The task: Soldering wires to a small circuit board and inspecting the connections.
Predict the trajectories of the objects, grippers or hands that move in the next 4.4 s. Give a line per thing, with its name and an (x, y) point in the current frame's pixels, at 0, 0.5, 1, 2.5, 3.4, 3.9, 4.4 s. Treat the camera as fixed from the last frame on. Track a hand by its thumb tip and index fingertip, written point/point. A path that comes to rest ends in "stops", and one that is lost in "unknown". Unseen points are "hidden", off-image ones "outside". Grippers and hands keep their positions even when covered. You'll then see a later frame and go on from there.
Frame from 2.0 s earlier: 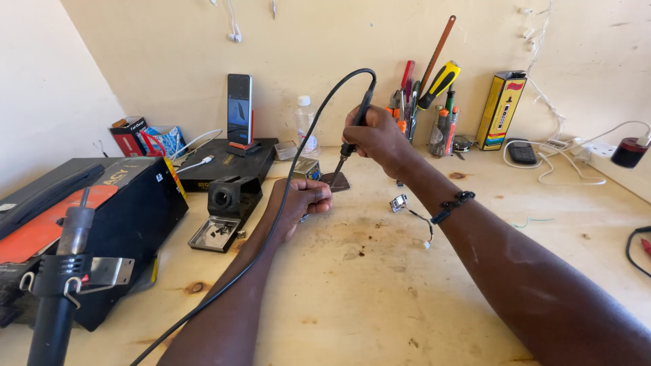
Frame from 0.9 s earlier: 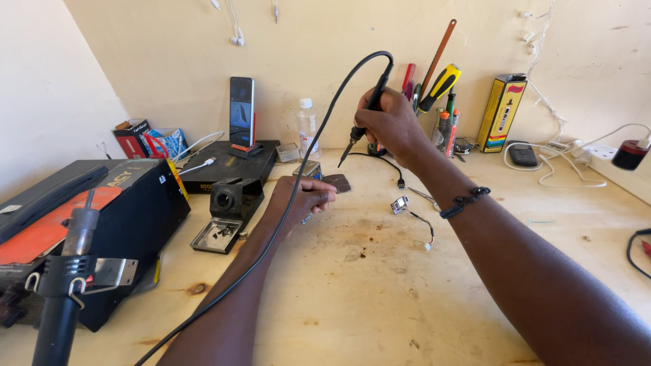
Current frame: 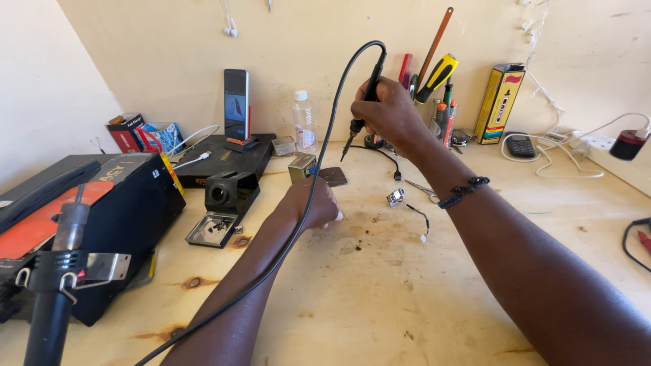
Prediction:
black soldering iron: (364, 107) (364, 107) (365, 108) (353, 124) stops
left hand: (323, 220)/(328, 217) (340, 212)/(341, 213) (338, 207)/(330, 212) (317, 197)/(316, 195) stops
right hand: (352, 110)/(355, 103) (351, 110)/(353, 105) (351, 115)/(353, 108) (341, 127)/(341, 120) stops

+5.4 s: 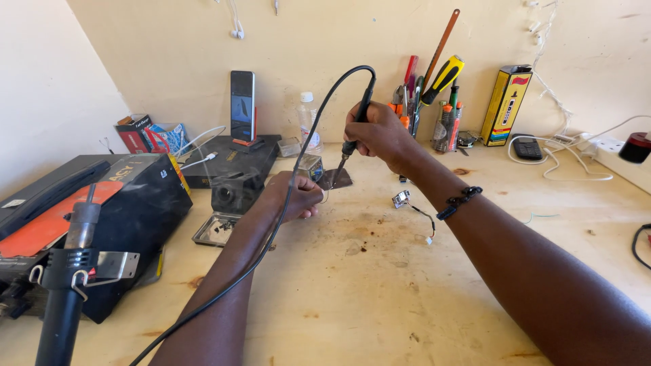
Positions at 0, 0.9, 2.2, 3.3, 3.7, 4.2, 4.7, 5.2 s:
black soldering iron: (356, 128) (351, 130) (369, 110) (367, 110) (366, 110) stops
left hand: (324, 198)/(322, 197) (320, 197)/(321, 195) (332, 178)/(332, 186) (330, 175)/(334, 183) (329, 174)/(334, 181) stops
right hand: (346, 135)/(343, 126) (341, 136)/(339, 131) (361, 113)/(358, 107) (359, 113)/(356, 107) stops

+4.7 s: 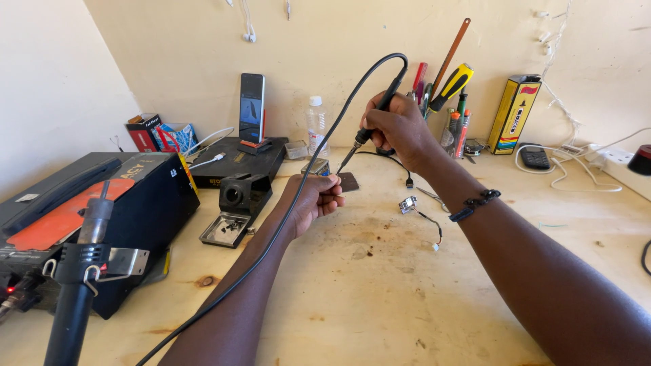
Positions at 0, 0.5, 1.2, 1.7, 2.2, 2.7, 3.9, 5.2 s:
black soldering iron: (373, 119) (374, 119) (393, 95) (378, 139) (338, 96) (197, 165) (202, 202) (202, 202)
left hand: (335, 176)/(340, 183) (334, 176)/(339, 182) (349, 195)/(348, 205) (328, 179)/(328, 187) (368, 214)/(371, 214) (356, 214)/(353, 204) (392, 201)/(389, 203) (396, 184)/(398, 182)
right hand: (364, 121)/(363, 116) (366, 121)/(364, 115) (385, 96)/(381, 93) (371, 142)/(370, 143) (336, 94)/(341, 91) (206, 185)/(200, 160) (428, 172)/(429, 173) (430, 174)/(426, 173)

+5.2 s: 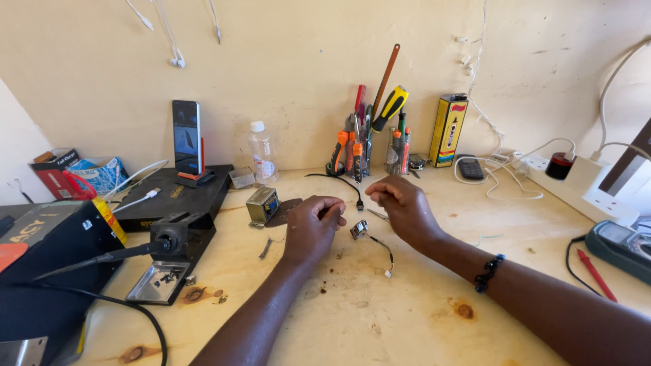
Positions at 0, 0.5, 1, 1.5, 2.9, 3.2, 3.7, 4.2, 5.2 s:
metal socket with black lead and white plug: (370, 237) (370, 237) (370, 237) (370, 237) (351, 226) (355, 236) (357, 241) (359, 244) (359, 246)
left hand: (341, 206)/(343, 204) (352, 214)/(352, 207) (349, 212)/(351, 212) (353, 209)/(353, 213) (338, 211)/(334, 200) (342, 214)/(337, 202) (344, 216)/(340, 204) stops
right hand: (373, 193)/(369, 192) (358, 207)/(357, 205) (359, 206)/(360, 206) (365, 202)/(356, 207) (357, 201)/(358, 201) (350, 208)/(351, 208) (350, 210)/(351, 215) (349, 210)/(350, 215) (345, 216)/(345, 214)

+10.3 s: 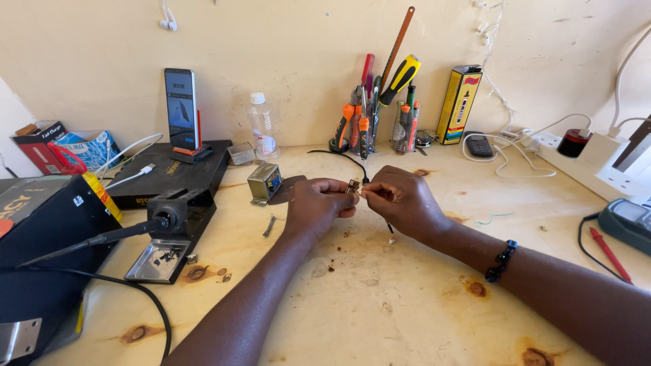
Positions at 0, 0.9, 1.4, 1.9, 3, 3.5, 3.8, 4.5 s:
small brown circuit board: (353, 186) (348, 185) (345, 186) (345, 180) stops
metal socket with black lead and white plug: (390, 226) (377, 203) (377, 204) (373, 202) (370, 198) stops
small steel scissors: hidden (396, 197) (385, 195) (387, 175) (371, 181) (369, 183) stops
left hand: (359, 200)/(354, 191) (351, 200)/(348, 191) (351, 200)/(346, 191) (348, 194)/(345, 181) (346, 189)/(342, 185) stops
right hand: (366, 190)/(364, 190) (401, 193)/(404, 192) (401, 206)/(405, 203) (388, 176)/(388, 178) (390, 182)/(373, 175) (384, 184)/(368, 180) (382, 186)/(368, 182) (380, 190)/(364, 183)

